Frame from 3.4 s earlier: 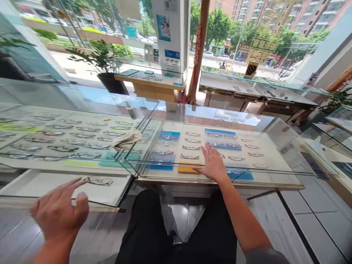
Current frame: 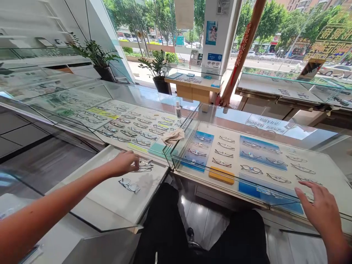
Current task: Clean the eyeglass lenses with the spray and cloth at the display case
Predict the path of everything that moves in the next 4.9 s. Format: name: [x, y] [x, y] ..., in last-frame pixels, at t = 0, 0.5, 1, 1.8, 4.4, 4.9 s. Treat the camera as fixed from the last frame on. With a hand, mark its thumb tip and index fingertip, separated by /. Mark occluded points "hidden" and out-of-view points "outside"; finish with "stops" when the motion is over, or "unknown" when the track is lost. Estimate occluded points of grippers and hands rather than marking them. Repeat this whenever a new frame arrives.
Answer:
thin-framed eyeglasses: [142, 166] [168, 166] [239, 155] [239, 163] [235, 160] [235, 160]
left hand: [136, 168]/[136, 170] [166, 172]/[160, 173] [235, 156]/[234, 156] [237, 157]/[235, 158] unknown

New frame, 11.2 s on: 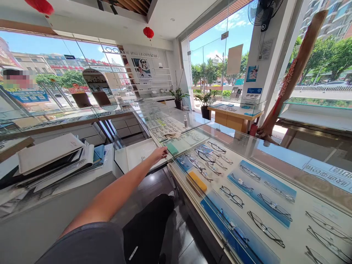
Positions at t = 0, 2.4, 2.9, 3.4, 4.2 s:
dark thin-rimmed eyeglasses: hidden [190, 139] [168, 145] [138, 144] [225, 140]
left hand: [168, 146]/[168, 148] [193, 137]/[194, 135] [170, 144]/[170, 142] [136, 142]/[136, 142] [220, 140]/[220, 139]

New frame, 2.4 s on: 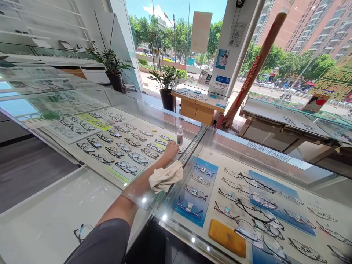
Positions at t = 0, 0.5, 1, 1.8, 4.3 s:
dark thin-rimmed eyeglasses: [177, 152] [148, 178] [76, 257] [264, 166] [254, 168]
left hand: [183, 149]/[182, 145] [153, 178]/[152, 172] [69, 254]/[69, 256] [260, 168]/[258, 166] [124, 171]/[130, 169]

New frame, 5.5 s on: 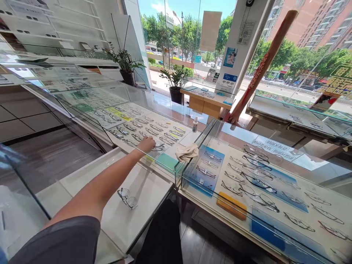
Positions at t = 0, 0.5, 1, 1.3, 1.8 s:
dark round-rimmed eyeglasses: [157, 148] [138, 169] [141, 176] [211, 173] [225, 165]
left hand: [155, 150]/[153, 149] [133, 171]/[134, 172] [129, 181]/[127, 181] [203, 172]/[199, 172] [221, 165]/[219, 165]

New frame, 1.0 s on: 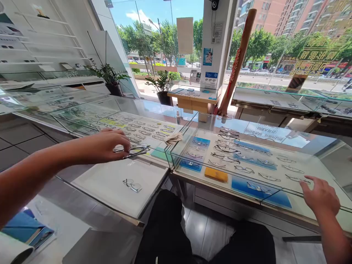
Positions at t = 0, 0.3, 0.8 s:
dark round-rimmed eyeglasses: [135, 151] [185, 143] [202, 142]
left hand: [127, 154]/[126, 154] [178, 143]/[176, 144] [198, 142]/[197, 143]

